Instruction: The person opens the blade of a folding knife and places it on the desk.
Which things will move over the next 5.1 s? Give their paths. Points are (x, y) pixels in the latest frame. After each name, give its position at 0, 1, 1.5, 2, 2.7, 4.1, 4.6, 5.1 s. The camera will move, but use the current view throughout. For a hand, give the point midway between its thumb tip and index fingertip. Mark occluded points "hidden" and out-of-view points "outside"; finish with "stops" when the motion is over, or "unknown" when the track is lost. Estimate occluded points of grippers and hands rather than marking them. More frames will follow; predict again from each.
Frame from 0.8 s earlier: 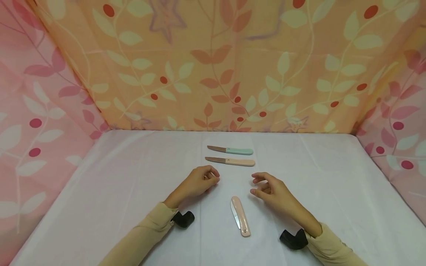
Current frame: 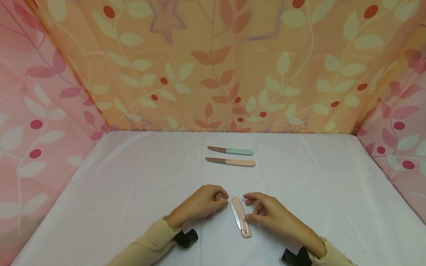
left hand: (227, 204) (234, 205) (235, 209) (233, 205) (237, 205) (235, 205) (235, 208) (233, 202)
right hand: (244, 208) (242, 206) (242, 205) (246, 202) (246, 198) (249, 195) (248, 203) (252, 199)

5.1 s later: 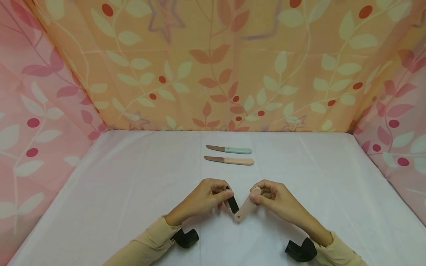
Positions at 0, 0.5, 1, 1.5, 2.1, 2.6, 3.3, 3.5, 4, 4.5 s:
pale pink folding knife: (244, 210) (244, 206) (245, 196) (248, 191) (251, 186) (253, 182) (250, 180) (245, 181) (239, 182) (234, 174)
left hand: (232, 199) (229, 193) (226, 185) (224, 184) (224, 186) (225, 191) (222, 189) (216, 185) (210, 182) (206, 173)
right hand: (251, 197) (253, 196) (257, 189) (260, 183) (264, 179) (268, 175) (265, 176) (262, 180) (258, 182) (252, 174)

